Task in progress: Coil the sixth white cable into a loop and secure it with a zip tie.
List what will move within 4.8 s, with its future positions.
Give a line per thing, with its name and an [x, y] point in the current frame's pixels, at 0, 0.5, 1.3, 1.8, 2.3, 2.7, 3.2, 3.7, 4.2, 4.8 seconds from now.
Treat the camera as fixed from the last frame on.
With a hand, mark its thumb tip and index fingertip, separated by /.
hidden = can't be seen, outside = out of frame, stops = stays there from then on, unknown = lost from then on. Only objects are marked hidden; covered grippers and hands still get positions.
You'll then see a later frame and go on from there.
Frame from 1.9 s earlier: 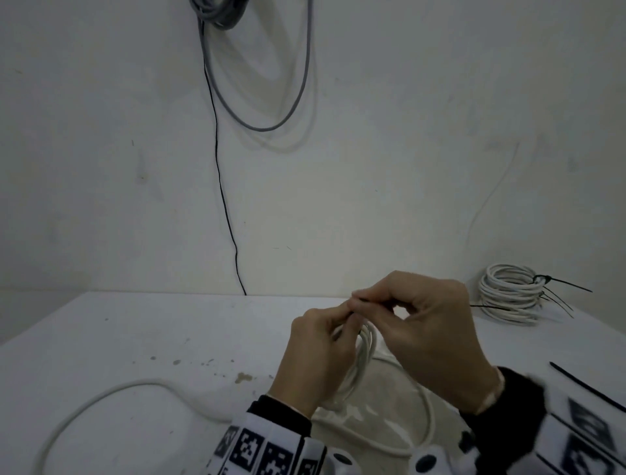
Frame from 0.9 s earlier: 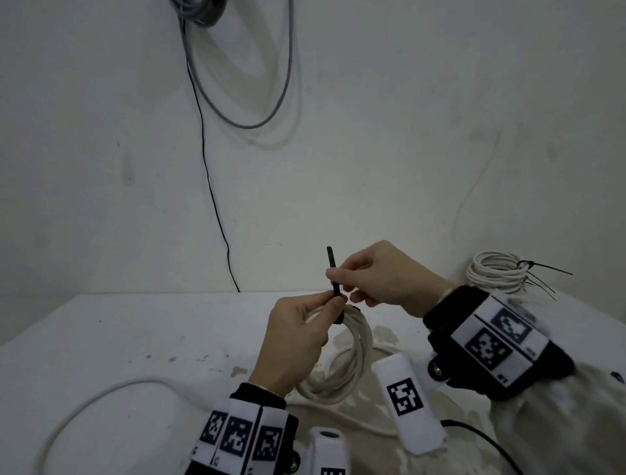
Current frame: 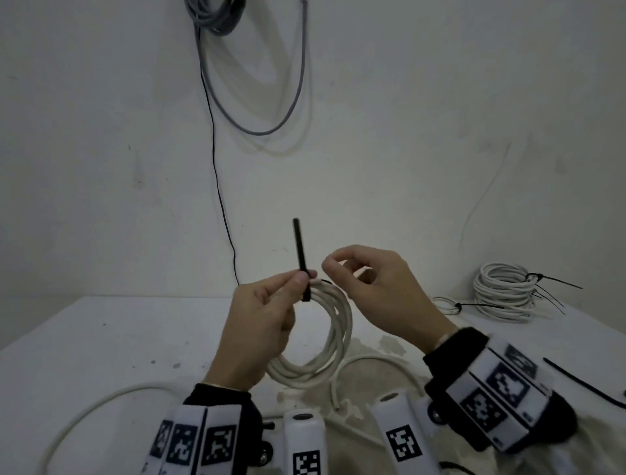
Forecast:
white cable coil: [311, 334] [322, 321] [382, 317] [342, 315] [352, 310] [359, 309] [354, 312] [353, 327] [335, 318] [345, 302]
black zip tie: [302, 261] [305, 264] [376, 260] [340, 251] [370, 249] [380, 248] [377, 246] [353, 257] [326, 249] [346, 235]
left hand: [297, 274]/[316, 277] [292, 259]/[310, 281] [356, 281]/[369, 285] [325, 262]/[332, 291] [347, 265]/[356, 291] [354, 262]/[342, 289] [326, 278]/[332, 303] [347, 272]/[344, 297] [312, 256]/[321, 279] [306, 259]/[329, 265]
right hand: [322, 260]/[324, 269] [341, 314]/[340, 336] [399, 313]/[390, 331] [350, 303]/[337, 279] [373, 264]/[355, 258] [390, 256]/[367, 257] [381, 256]/[362, 259] [353, 268]/[350, 269] [350, 288]/[331, 259] [365, 266]/[350, 247]

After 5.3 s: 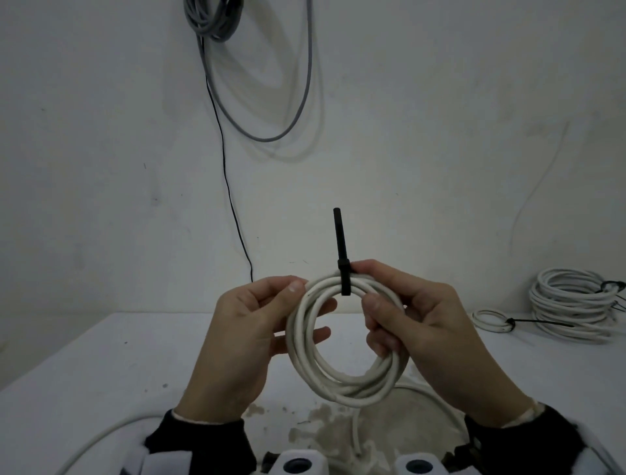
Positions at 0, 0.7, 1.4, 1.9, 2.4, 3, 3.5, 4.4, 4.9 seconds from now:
white cable coil: [347, 339] [335, 356] [337, 381] [332, 373] [337, 391] [367, 393] [355, 386] [334, 345] [337, 342]
black zip tie: [342, 253] [317, 264] [322, 286] [322, 280] [324, 292] [375, 310] [371, 296] [339, 256] [339, 258]
left hand: [304, 289]/[320, 289] [314, 284]/[326, 335] [322, 308]/[315, 355] [303, 310]/[305, 351] [321, 367]/[321, 357] [384, 322]/[359, 375] [384, 326]/[387, 373] [297, 278]/[319, 285] [327, 283]/[349, 261]
right hand: [362, 299]/[343, 271] [349, 313]/[326, 279] [326, 338]/[310, 322] [330, 339]/[323, 321] [320, 346]/[314, 350] [376, 296]/[358, 319] [364, 299]/[359, 317] [345, 314]/[335, 288] [347, 301]/[336, 262]

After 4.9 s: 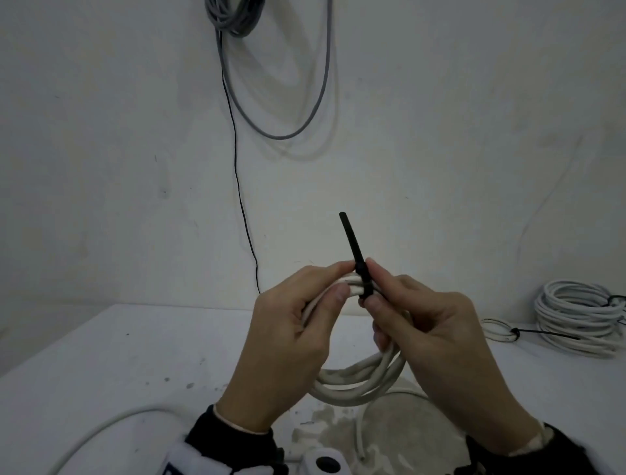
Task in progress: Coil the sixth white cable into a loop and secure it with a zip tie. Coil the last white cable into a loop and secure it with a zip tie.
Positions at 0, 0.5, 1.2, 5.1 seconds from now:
white cable coil: [354, 343] [356, 345] [354, 349] [511, 330]
black zip tie: [358, 258] [368, 258] [356, 264] [541, 311]
left hand: [346, 283]/[368, 262] [345, 283]/[358, 286] [337, 280]/[348, 294] unknown
right hand: [364, 302]/[355, 262] [376, 314]/[362, 285] [367, 317]/[354, 281] unknown

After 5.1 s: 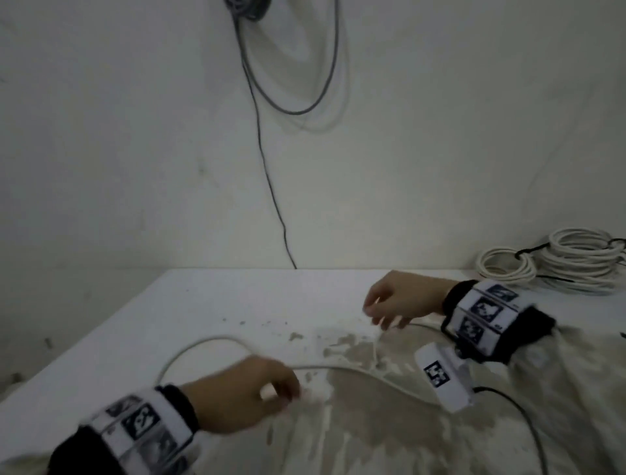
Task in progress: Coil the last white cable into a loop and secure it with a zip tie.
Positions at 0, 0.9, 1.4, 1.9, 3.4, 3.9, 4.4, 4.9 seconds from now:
long white cable: [318, 367] [270, 235] [287, 267] [352, 255] [299, 244] [287, 215] [261, 196] [275, 188]

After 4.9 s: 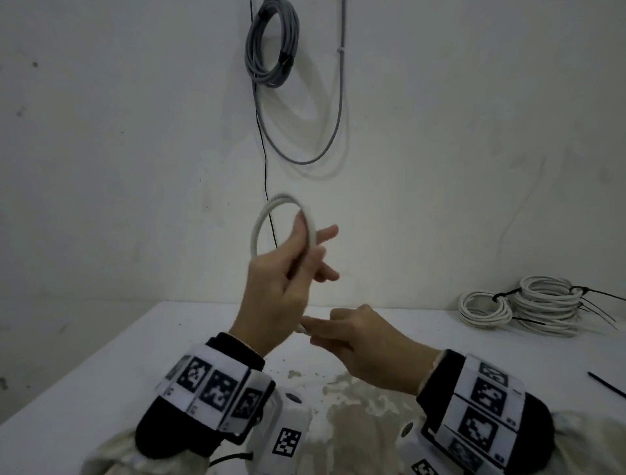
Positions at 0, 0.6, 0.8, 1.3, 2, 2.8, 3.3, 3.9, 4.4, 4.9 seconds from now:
long white cable: [284, 230] [286, 280] [333, 280] [305, 319] [271, 263] [292, 259] [329, 324] [367, 325] [396, 364] [446, 355]
left hand: [320, 242]/[317, 207] [322, 298]/[323, 280] [329, 276]/[331, 303] [296, 268]/[269, 300] [235, 227]/[244, 251] [259, 238]/[299, 270] [317, 288]/[331, 281] [351, 275]/[354, 318] [403, 285]/[374, 331] [437, 303]/[460, 329]
right hand: [311, 335]/[297, 328] [371, 275]/[380, 280] [367, 264]/[364, 261] [350, 278]/[339, 277] [323, 323]/[319, 304] [313, 304]/[310, 312] [353, 285]/[355, 261] [389, 267]/[385, 301] [403, 316]/[403, 322] [463, 305]/[449, 292]

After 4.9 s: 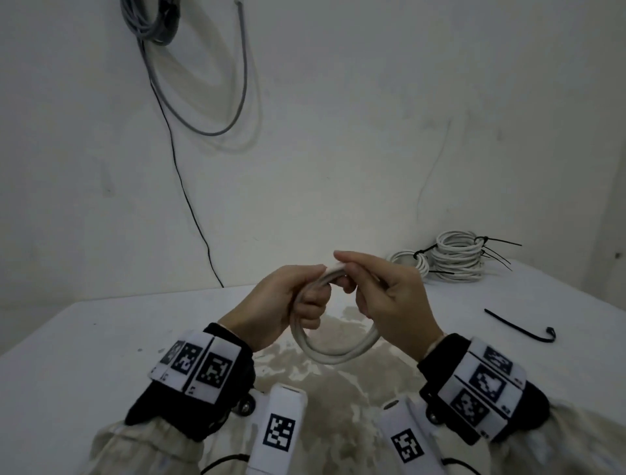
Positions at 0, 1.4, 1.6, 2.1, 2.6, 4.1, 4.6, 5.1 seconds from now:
long white cable: [335, 314] [342, 323] [309, 318] [281, 303] [271, 294] [270, 293] [270, 301] [289, 325]
black zip tie: [523, 330] [348, 290] [309, 278] [269, 279] [256, 256] [270, 262] [269, 267] [293, 276]
left hand: [326, 266]/[348, 288] [338, 282]/[353, 285] [296, 278]/[311, 279] [268, 266]/[284, 277] [253, 257]/[273, 256] [271, 261]/[289, 260] [277, 271]/[290, 277] [296, 285]/[314, 286]
right hand: [351, 264]/[336, 253] [353, 269]/[348, 258] [319, 273]/[315, 264] [278, 276]/[270, 250] [273, 261]/[275, 279] [289, 268]/[292, 285] [276, 261]/[274, 270] [302, 250]/[298, 261]

